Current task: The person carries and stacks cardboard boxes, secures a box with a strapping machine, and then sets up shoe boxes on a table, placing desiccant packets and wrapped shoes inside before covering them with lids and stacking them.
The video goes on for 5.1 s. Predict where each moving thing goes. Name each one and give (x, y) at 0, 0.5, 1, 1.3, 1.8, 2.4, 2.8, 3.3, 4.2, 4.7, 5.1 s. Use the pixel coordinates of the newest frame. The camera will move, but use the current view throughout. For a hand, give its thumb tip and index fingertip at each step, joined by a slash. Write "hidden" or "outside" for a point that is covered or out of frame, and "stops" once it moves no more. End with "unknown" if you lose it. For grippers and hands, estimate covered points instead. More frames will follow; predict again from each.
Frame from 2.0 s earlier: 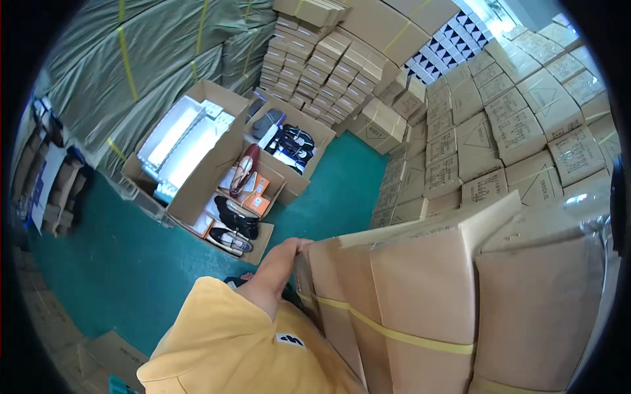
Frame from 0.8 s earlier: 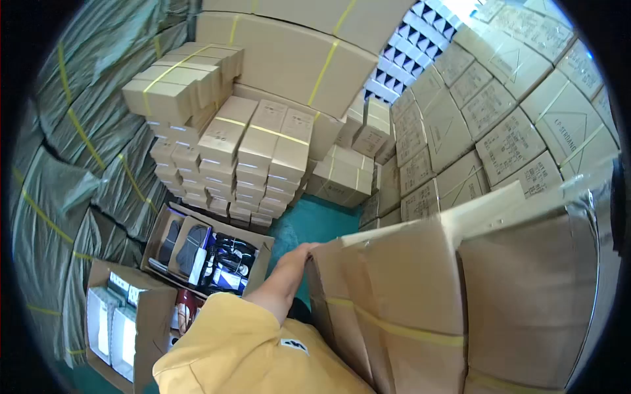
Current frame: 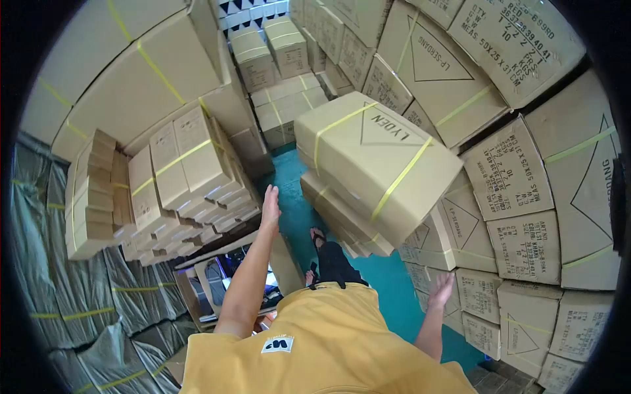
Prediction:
LYDEN carton with yellow straps: (377, 167) (373, 149) (355, 148) (325, 94) (287, 37) (278, 35) (264, 9) (257, 12) (259, 19) stops
LYDEN carton with yellow straps: (340, 215) (340, 215) (340, 215) (340, 215) (340, 215) (340, 215) (340, 215) (340, 215) (340, 215) (370, 196) (369, 193)
left hand: (275, 187)/(270, 185) (305, 116)/(298, 125) (282, 134)/(292, 140) (246, 129)/(259, 123) (242, 87)/(259, 77) (239, 65)/(251, 64) (229, 34)/(237, 34) (259, 41)/(257, 47) (276, 98)/(275, 101) (298, 101)/(297, 104) (287, 104)/(286, 106)
right hand: (454, 275)/(448, 274) (438, 183)/(440, 191) (443, 161)/(434, 163) (419, 69)/(417, 71) outside outside outside outside (348, 114)/(353, 117) (357, 157)/(365, 167) (361, 155)/(359, 162)

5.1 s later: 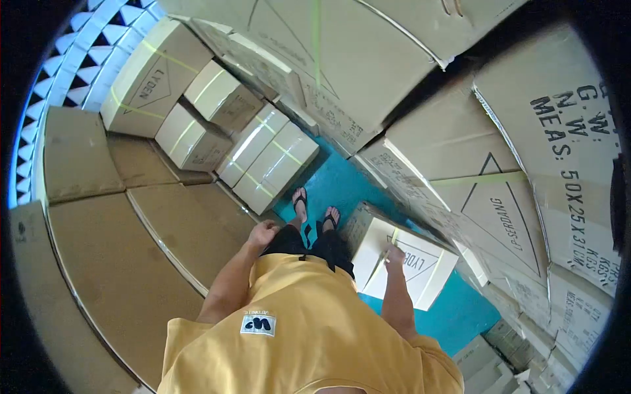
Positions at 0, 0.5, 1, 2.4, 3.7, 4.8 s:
LYDEN carton with yellow straps: (402, 261) (390, 244) (375, 241) (208, 178) (246, 199) (261, 195)
left hand: (276, 227)/(274, 222) (370, 238)/(363, 230) (373, 239)/(364, 232) (198, 169)/(206, 172) (210, 191)/(217, 204) (228, 194)/(233, 214)
right hand: (387, 243)/(386, 248) (379, 242)/(381, 237) (413, 248)/(420, 247) (281, 168)/(285, 179) (316, 179)/(323, 193) (332, 201)/(335, 214)

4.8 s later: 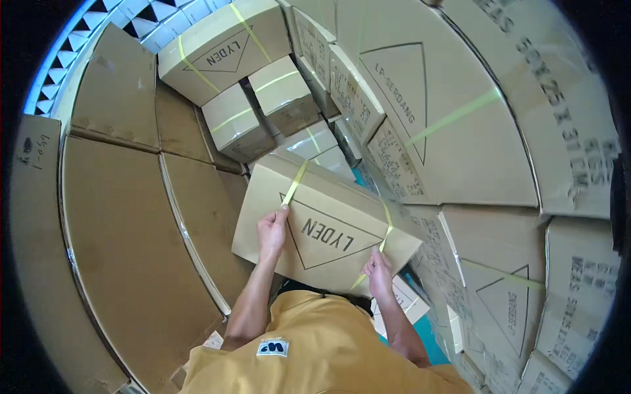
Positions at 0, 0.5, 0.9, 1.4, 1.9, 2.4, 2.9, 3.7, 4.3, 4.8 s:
LYDEN carton with yellow straps: (325, 227) (331, 267) (318, 271) (334, 314) (289, 285) (214, 99) (227, 70) (238, 132) stops
LYDEN carton with yellow straps: (402, 307) (402, 307) (402, 307) (402, 307) (402, 307) (402, 307) (402, 307) (402, 307) (381, 300) (378, 305)
left hand: (283, 208)/(281, 230) (299, 266)/(300, 286) (291, 248)/(293, 260) (280, 302)/(278, 314) (259, 291)/(260, 297) (183, 138)/(190, 148) (210, 120)/(199, 120) (295, 313)/(295, 303) (270, 356)/(264, 347) (304, 372)/(299, 364)
right hand: (377, 249)/(375, 262) (402, 265)/(400, 281) (397, 276)/(393, 291) (396, 326)/(392, 343) (357, 229)/(363, 252) (270, 52)/(282, 68) (263, 78)/(275, 66) (379, 336)/(379, 336) (362, 298)/(365, 302) (371, 295)/(370, 296)

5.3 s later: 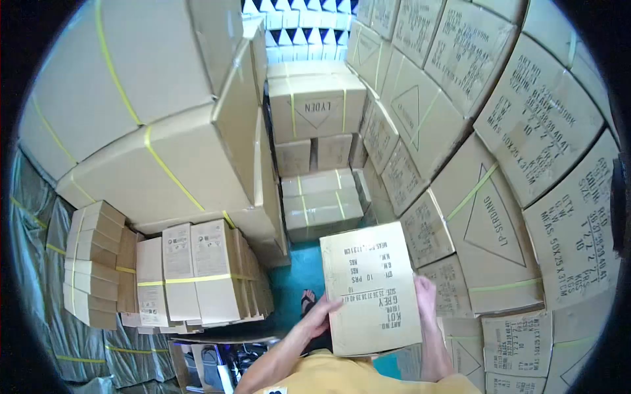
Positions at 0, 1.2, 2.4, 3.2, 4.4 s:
LYDEN carton with yellow straps: (370, 288) (286, 51) hidden hidden (288, 54)
LYDEN carton with yellow straps: hidden hidden (363, 313) (353, 314) (403, 36)
left hand: (337, 296)/(342, 291) (286, 70)/(266, 66) (296, 355)/(296, 352) (275, 392)/(275, 392) (369, 143)/(357, 97)
right hand: (412, 278)/(410, 288) (315, 59)/(313, 62) (358, 329)/(356, 333) (358, 312)/(355, 312) (433, 101)/(425, 105)

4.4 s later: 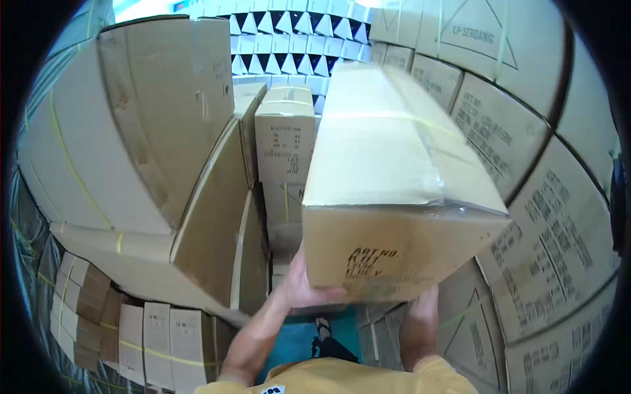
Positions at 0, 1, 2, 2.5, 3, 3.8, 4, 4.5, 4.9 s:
LYDEN carton with yellow straps: (286, 133) (286, 133) (301, 123) (409, 174) hidden hidden hidden hidden hidden
LYDEN carton with yellow straps: (392, 187) (347, 94) (364, 103) (434, 179) hidden hidden hidden hidden hidden
left hand: (340, 293)/(333, 238) (328, 173)/(312, 160) (308, 134)/(308, 109) (418, 312)/(433, 291) unknown
right hand: (430, 224)/(420, 229) (371, 155)/(370, 152) (377, 150)/(377, 151) outside outside unknown

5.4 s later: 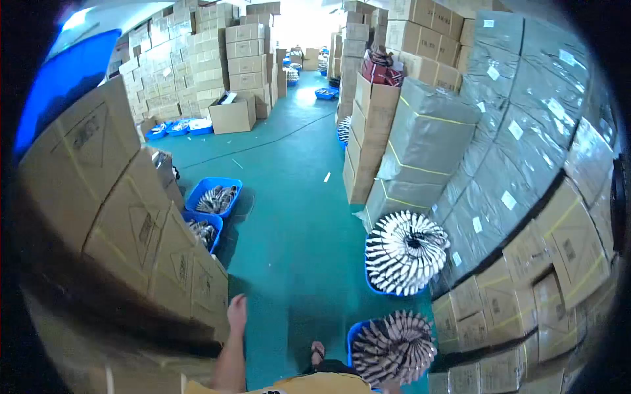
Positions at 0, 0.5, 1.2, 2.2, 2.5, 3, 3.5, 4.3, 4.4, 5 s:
left hand: (244, 301)/(241, 295) (237, 265)/(234, 271) (240, 161)/(238, 163) (203, 67)/(205, 66) (185, 72)/(188, 71) (163, 81)/(163, 81) (139, 87)/(140, 88) (107, 106)/(108, 105) (104, 109)/(105, 109) (83, 132)/(84, 133)
right hand: (375, 382)/(377, 382) (311, 206)/(311, 207) (291, 157)/(293, 159) (234, 113)/(234, 114) (205, 103)/(204, 104) (191, 119)/(192, 118) (152, 112)/(152, 113) (125, 133)/(125, 133) (113, 131)/(114, 131) (107, 148)/(108, 149)

